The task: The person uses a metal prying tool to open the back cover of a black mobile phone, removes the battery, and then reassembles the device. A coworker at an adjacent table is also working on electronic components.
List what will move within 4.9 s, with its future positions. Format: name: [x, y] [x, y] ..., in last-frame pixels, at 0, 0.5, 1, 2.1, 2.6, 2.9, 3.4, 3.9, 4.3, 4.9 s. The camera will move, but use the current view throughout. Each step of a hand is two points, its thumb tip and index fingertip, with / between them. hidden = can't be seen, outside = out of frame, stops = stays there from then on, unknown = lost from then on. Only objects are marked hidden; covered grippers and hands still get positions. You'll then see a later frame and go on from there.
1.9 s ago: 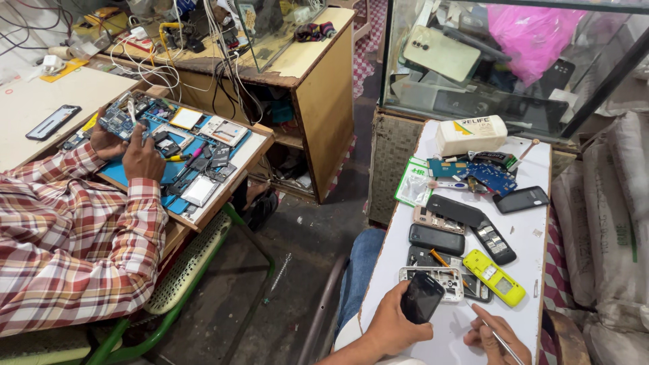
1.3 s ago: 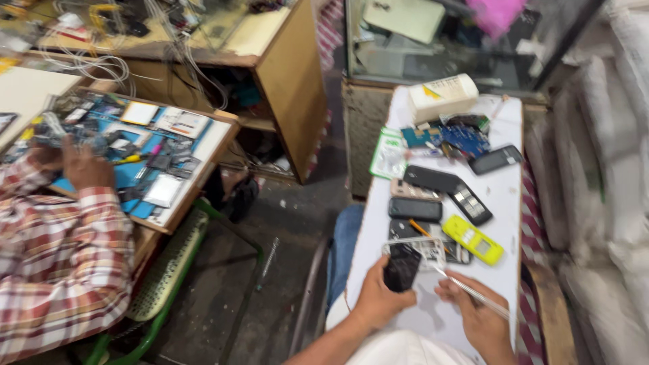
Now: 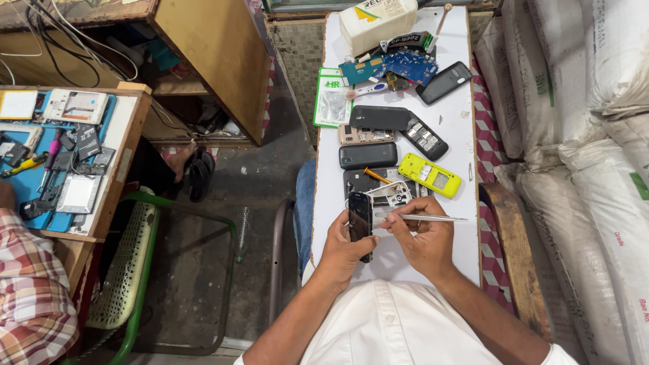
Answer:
black touchscreen phone: [360, 223] [361, 219] [363, 220] [370, 202] stops
metal prying tool: [426, 218] [417, 236] [421, 239] [428, 232] [424, 216] [435, 215] [436, 212] [431, 209] [433, 214] [436, 220]
white phone frame: [388, 195] [397, 249] stops
left hand: [378, 241]/[370, 215] [380, 241]/[370, 214] [383, 242]/[369, 213] [396, 216]/[379, 195] [393, 219]/[377, 192] [392, 223]/[378, 193] stops
right hand: [392, 218]/[404, 212] [389, 224]/[393, 219] [389, 225]/[391, 217] [398, 204]/[397, 198] [398, 199]/[397, 194] [407, 196]/[405, 188] [403, 194]/[406, 184] [401, 194]/[401, 183] [406, 196]/[406, 187] [413, 210]/[416, 199]

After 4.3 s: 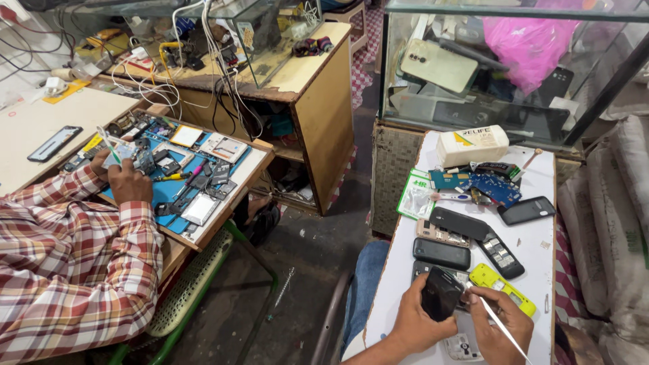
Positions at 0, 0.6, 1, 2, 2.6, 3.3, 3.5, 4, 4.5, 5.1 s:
metal prying tool: [499, 323] [502, 331] [511, 338] [501, 332] [504, 337] [503, 331] [504, 331] [505, 328] [507, 331] [507, 333]
right hand: [473, 297]/[474, 288] [478, 313]/[482, 303] [472, 311]/[476, 303] [461, 306]/[466, 300] [464, 303]/[470, 301] stops

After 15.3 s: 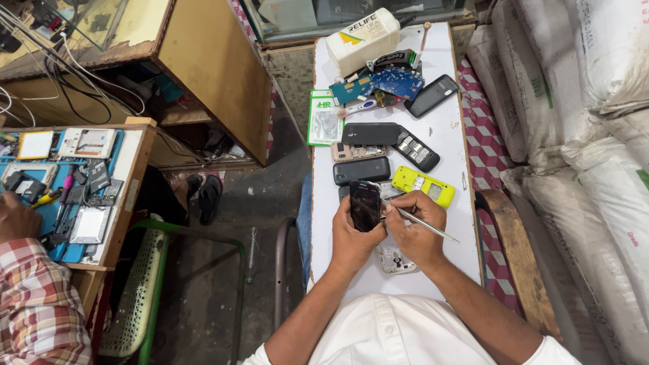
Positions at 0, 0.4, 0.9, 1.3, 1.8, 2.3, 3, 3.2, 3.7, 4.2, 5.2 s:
black touchscreen phone: [365, 206] [366, 207] [365, 206] [363, 209] [364, 209] [366, 210] [367, 212] [368, 212] [368, 209] [362, 221] [365, 216]
metal prying tool: [422, 223] [424, 222] [425, 213] [429, 220] [431, 220] [432, 222] [433, 224] [432, 225] [429, 221] [445, 222] [435, 228]
left hand: [389, 222]/[374, 199] [393, 222]/[376, 201] [383, 228]/[363, 201] [383, 230]/[364, 203] [384, 231]/[363, 202] [385, 232]/[368, 204] [392, 229]/[371, 203] [391, 229]/[370, 204] [389, 228]/[370, 202] [379, 233]/[367, 217] [386, 239]/[371, 208]
right hand: [390, 207]/[394, 205] [392, 207]/[396, 205] [390, 202]/[396, 201] [393, 206]/[400, 203] [394, 205]/[400, 203] [398, 209]/[404, 205] [396, 210]/[403, 206] [395, 209]/[402, 207] [394, 208]/[400, 204] [411, 205]/[413, 201] [397, 218]/[397, 211]

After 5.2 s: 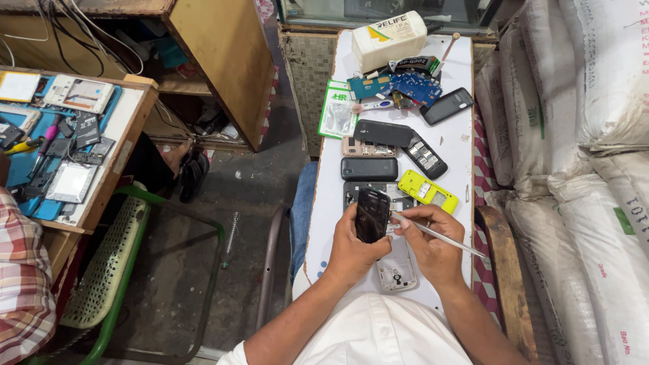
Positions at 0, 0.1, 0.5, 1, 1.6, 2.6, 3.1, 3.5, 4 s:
right hand: [404, 222]/[405, 215] [404, 221]/[404, 215] [402, 223]/[403, 217] [401, 220]/[404, 213] [403, 217]/[402, 201] [406, 218]/[405, 212] stops

